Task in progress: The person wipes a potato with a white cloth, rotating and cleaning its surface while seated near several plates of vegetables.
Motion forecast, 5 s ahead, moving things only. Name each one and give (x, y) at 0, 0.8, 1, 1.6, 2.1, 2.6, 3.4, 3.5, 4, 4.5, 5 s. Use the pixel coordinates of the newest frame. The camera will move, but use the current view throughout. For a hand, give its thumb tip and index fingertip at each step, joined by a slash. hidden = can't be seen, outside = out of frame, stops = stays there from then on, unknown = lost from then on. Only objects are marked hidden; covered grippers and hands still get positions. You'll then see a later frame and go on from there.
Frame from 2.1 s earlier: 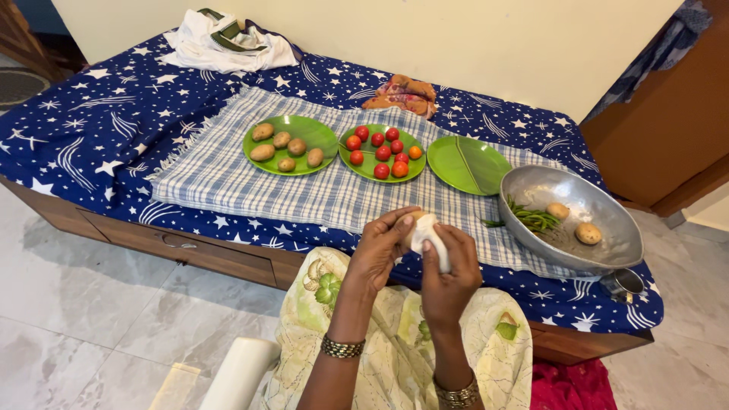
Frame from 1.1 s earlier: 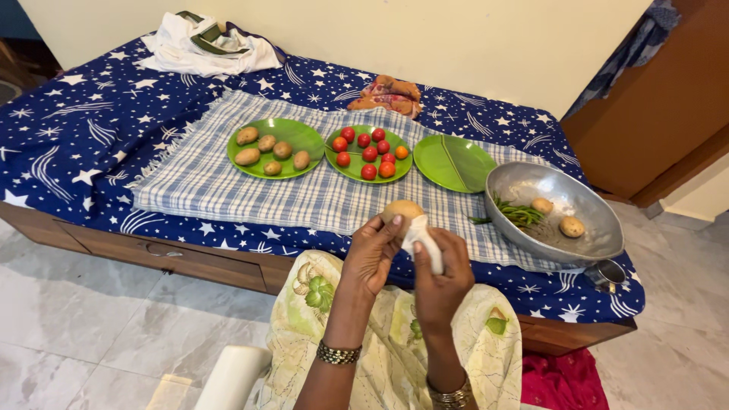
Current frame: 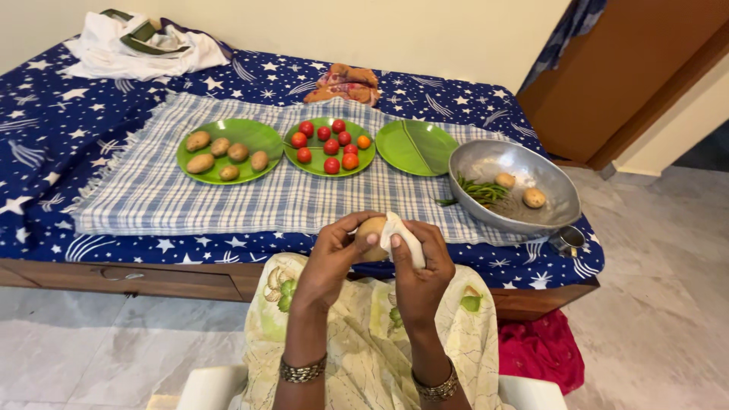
light brown potato: (375, 237) (373, 227) (370, 234) (376, 234) (371, 239) (367, 222) (370, 226) (365, 227) (376, 246) (364, 232) (372, 245)
small white wiping cloth: (401, 238) (371, 240) (396, 235) (403, 236) (393, 240) (375, 251) (373, 248) (361, 257) (391, 243) stops
left hand: (376, 234)/(382, 217) (346, 210)/(373, 209) (351, 213)/(373, 211) (366, 221)/(380, 209) (370, 223)/(379, 212) (367, 217)/(373, 209) (360, 218)/(366, 208) (354, 216)/(360, 208) (374, 219)/(389, 213) (348, 217)/(362, 206) (365, 215)/(383, 221)
right hand: (395, 237)/(401, 225) (368, 250)/(364, 232) (392, 236)/(393, 222) (397, 231)/(400, 222) (389, 238)/(392, 226) (368, 253)/(371, 237) (367, 253)/(370, 235) (359, 267)/(355, 249) (388, 246)/(390, 228) (381, 244)/(386, 229) (387, 243)/(391, 228)

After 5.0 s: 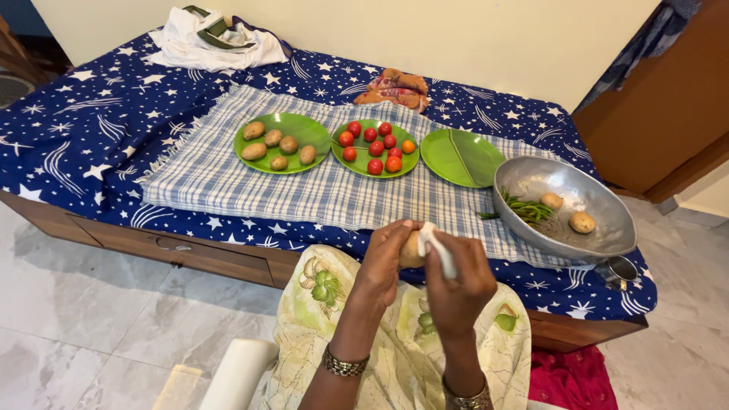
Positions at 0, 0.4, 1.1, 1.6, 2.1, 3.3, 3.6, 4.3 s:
light brown potato: (413, 248) (403, 225) (416, 235) (409, 244) (416, 232) (419, 234) (419, 236) (416, 226)
small white wiping cloth: (436, 246) (419, 249) (448, 246) (432, 245) (416, 251) (447, 248) (433, 251) (462, 241)
left hand: (410, 219)/(427, 226) (395, 215)/(398, 205) (415, 222)/(418, 213) (407, 220)/(414, 218) (404, 215)/(413, 218) (395, 212)/(422, 218) (404, 218)/(419, 224) (420, 228)/(422, 214)
right hand: (432, 247)/(438, 233) (414, 251)/(419, 234) (442, 240)/(446, 230) (426, 243)/(433, 232) (411, 251)/(419, 238) (441, 244)/(445, 235) (428, 250)/(435, 238) (457, 236)/(461, 227)

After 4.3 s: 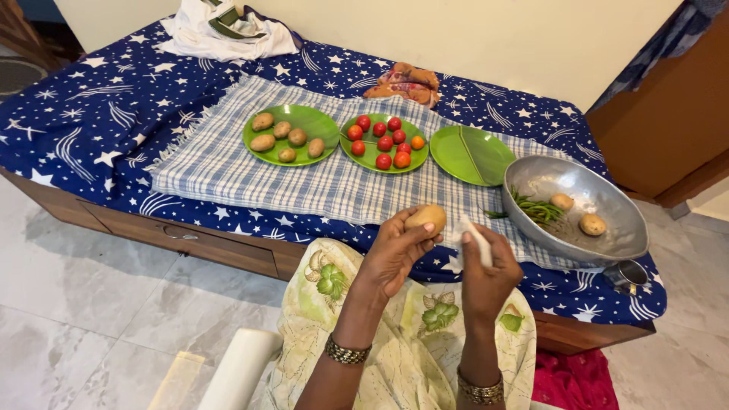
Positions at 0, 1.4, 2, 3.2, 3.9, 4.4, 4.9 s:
light brown potato: (426, 221) (440, 227) (425, 233) (428, 234) (434, 221) (438, 209) (438, 216)
small white wiping cloth: (473, 238) (449, 240) (443, 239) (445, 235) (457, 231) (458, 222) (461, 223)
left hand: (430, 224)/(432, 209) (434, 228)/(446, 210) (435, 259)/(426, 213) (428, 251)/(434, 213) (445, 241)/(434, 203) (432, 217)/(432, 194) (440, 227)/(440, 197)
right hand: (467, 233)/(472, 224) (445, 239)/(452, 228) (436, 248)/(438, 237) (441, 238)/(444, 224) (454, 228)/(455, 217) (454, 218)/(457, 207) (457, 220)/(460, 208)

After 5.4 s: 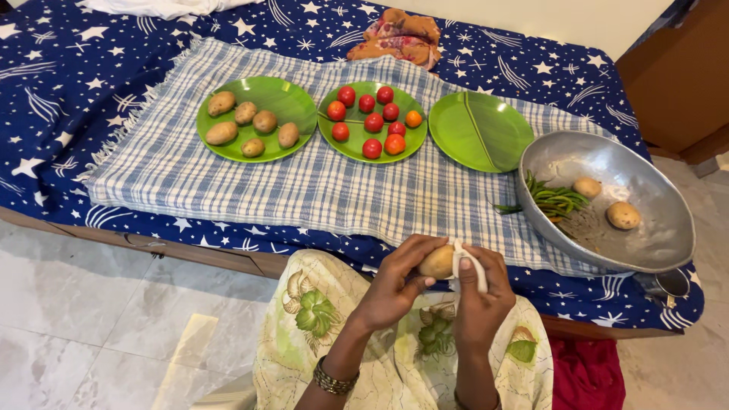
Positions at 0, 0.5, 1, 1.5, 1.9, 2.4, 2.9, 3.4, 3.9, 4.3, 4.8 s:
light brown potato: (439, 262) (429, 249) (427, 245) (431, 246) (440, 253) (447, 265) (439, 262) (434, 254) (427, 247) (430, 256) (433, 262)
small white wiping cloth: (467, 263) (449, 263) (444, 259) (448, 263) (469, 264) (477, 262) (469, 262) (463, 263) (459, 264) stops
left hand: (431, 282)/(447, 242) (435, 271)/(428, 230) (432, 264)/(424, 222) (430, 257)/(428, 224) (440, 275)/(439, 229) (453, 301)/(450, 242) (439, 284)/(445, 238) (429, 265)/(431, 231) (429, 267)/(421, 220) (430, 277)/(438, 242) (431, 281)/(442, 234)
right hand: (462, 259)/(464, 249) (444, 264)/(449, 250) (438, 264)/(444, 249) (443, 263)/(450, 249) (464, 258)/(465, 246) (474, 256)/(472, 245) (463, 255)/(463, 244) (456, 257)/(459, 245) (450, 259)/(453, 247) (454, 258)/(455, 247) (453, 264)/(455, 251)

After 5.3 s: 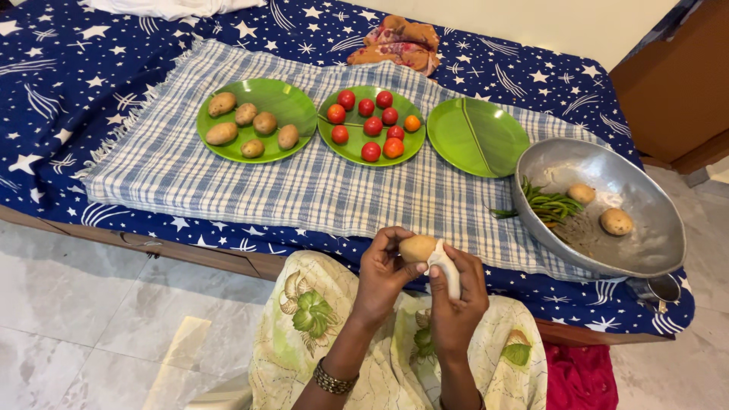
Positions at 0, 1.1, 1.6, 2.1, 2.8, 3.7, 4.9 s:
light brown potato: (419, 249) (424, 247) (421, 247) (416, 242) (421, 251) (423, 251) (435, 264)
left hand: (426, 264)/(412, 234) (422, 253)/(418, 238) (419, 254)/(415, 241) (414, 250)/(420, 229) (414, 254)/(422, 228) (415, 252)/(412, 228) (434, 279)/(435, 239)
right hand: (434, 267)/(444, 248) (432, 266)/(444, 246) (430, 267)/(444, 248) (422, 266)/(435, 247) (438, 264)/(445, 247) (435, 267)/(448, 246) (464, 261)/(450, 251)

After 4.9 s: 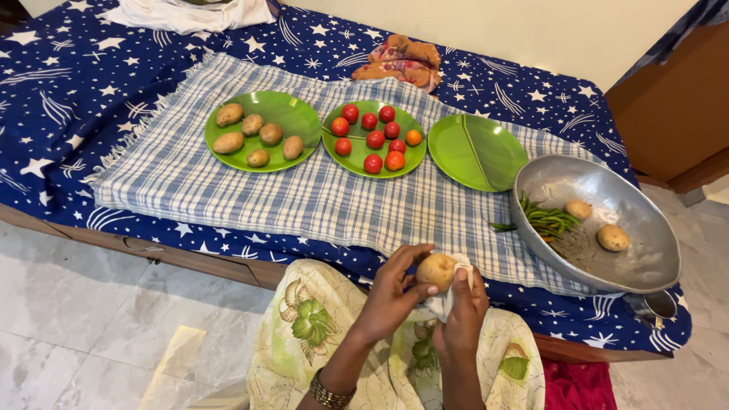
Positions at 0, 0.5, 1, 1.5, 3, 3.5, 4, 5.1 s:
light brown potato: (436, 273) (434, 271) (417, 267) (423, 274) (402, 261) (380, 243) (403, 256) (416, 260)
small white wiping cloth: (450, 288) (443, 276) (465, 277) (436, 262) (457, 263) (389, 280) (417, 272) (438, 271)
left hand: (435, 288)/(436, 249) (427, 267)/(442, 255) (414, 263)/(423, 251) (423, 265)/(431, 251) (409, 259)/(410, 250) (356, 241)/(377, 224) (398, 259)/(407, 244) (411, 258)/(412, 238)
right hand: (465, 271)/(451, 262) (431, 275)/(447, 257) (500, 267)/(471, 248) (444, 280)/(440, 245) (462, 268)/(467, 251) (405, 296)/(387, 278) (430, 294)/(417, 272) (441, 279)/(443, 258)

